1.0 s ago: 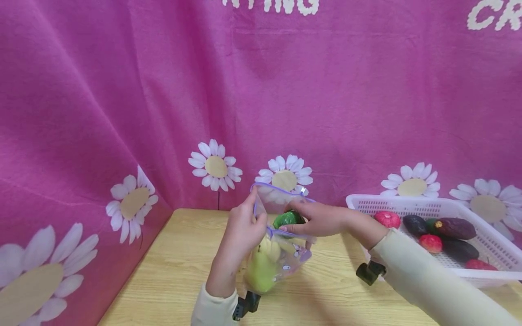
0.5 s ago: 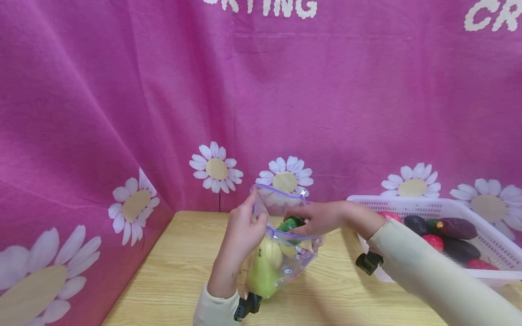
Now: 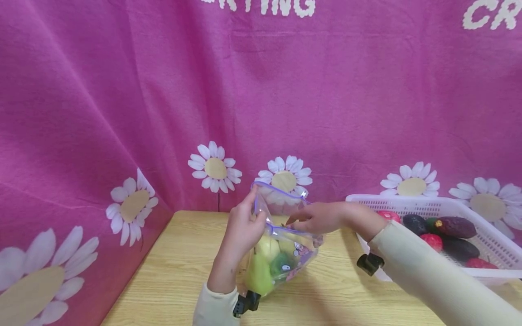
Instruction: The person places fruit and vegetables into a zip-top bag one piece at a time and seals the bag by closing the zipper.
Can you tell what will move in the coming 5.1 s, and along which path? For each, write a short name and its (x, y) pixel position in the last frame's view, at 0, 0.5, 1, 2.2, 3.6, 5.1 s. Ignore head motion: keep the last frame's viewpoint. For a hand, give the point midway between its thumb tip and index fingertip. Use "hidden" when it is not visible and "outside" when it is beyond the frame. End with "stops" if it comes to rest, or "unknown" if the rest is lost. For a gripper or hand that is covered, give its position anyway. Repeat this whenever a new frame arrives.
clear zip-top bag with purple zipper: (280, 240) (274, 235) (274, 231) (275, 230) (271, 233) (276, 234)
left hand: (264, 195) (262, 194) (273, 194) (262, 194) (241, 187) (252, 189)
right hand: (289, 223) (285, 211) (289, 218) (307, 196) (304, 195) (434, 227)

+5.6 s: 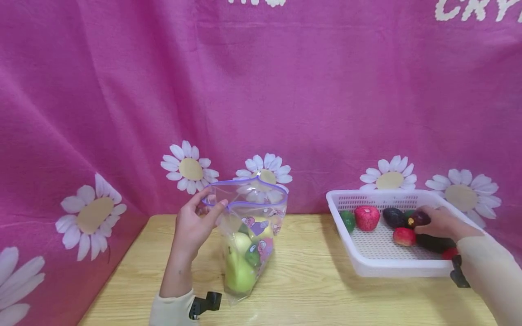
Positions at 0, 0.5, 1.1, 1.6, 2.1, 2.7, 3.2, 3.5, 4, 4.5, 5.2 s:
dark purple eggplant: (420, 218) (405, 232) (384, 189) (272, 179) (241, 202) (233, 241) stops
right hand: (413, 221) (397, 234) (374, 187) (272, 178) (244, 198) (273, 208) (283, 194) (278, 202) (282, 192) (288, 190) (361, 202)

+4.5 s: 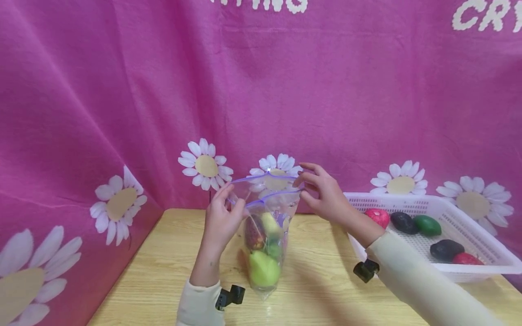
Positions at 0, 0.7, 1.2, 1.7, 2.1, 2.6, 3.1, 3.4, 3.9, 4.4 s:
small red apple: (395, 245) (395, 245) (392, 246) (390, 243) (372, 212) (294, 170) (266, 186) (302, 222) stops
right hand: (302, 189) (371, 204) (381, 247) (380, 244) (365, 211) (293, 172) (272, 181) (281, 182) (296, 203) (309, 197)

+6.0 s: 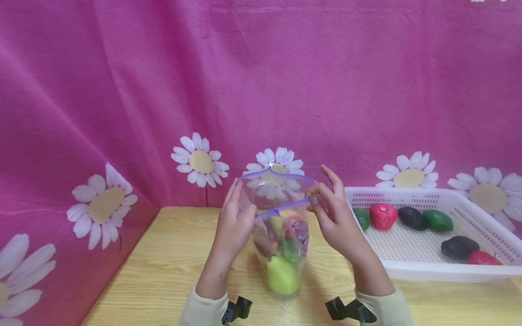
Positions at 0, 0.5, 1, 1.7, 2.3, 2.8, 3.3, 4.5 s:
clear zip-top bag with purple zipper: (280, 234) (266, 236) (273, 232) (271, 232) (270, 233) (269, 233) (269, 233) hidden
left hand: (250, 190) (240, 186) (248, 188) (244, 188) stops
right hand: (308, 198) (304, 196) (308, 195) (302, 194) (303, 192) (360, 183) (357, 176) (358, 221)

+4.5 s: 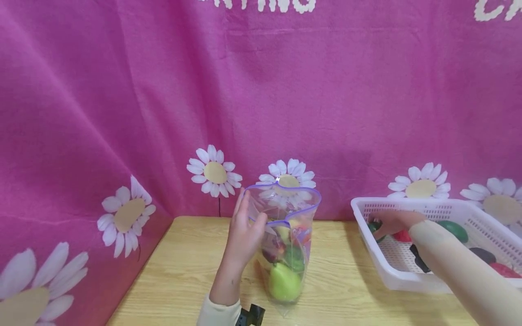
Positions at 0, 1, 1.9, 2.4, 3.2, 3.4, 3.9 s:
dark green lime: (375, 227) (373, 190) (293, 200) (288, 214) (290, 252) stops
right hand: (370, 231) (365, 191) (289, 198) (289, 203) (307, 199) (305, 201) (307, 195)

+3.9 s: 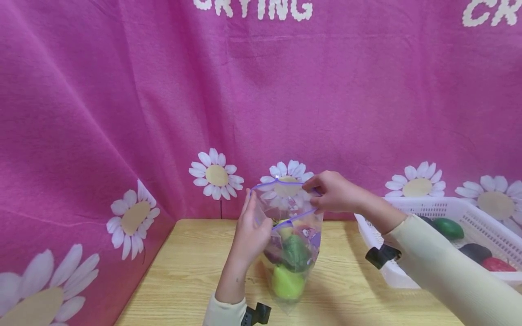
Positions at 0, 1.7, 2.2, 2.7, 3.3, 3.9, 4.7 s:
large pinkish-red fruit: (401, 223) (401, 223) (398, 226) (396, 229) (367, 207) (334, 182) (295, 187)
right hand: (308, 195) (384, 205) unknown

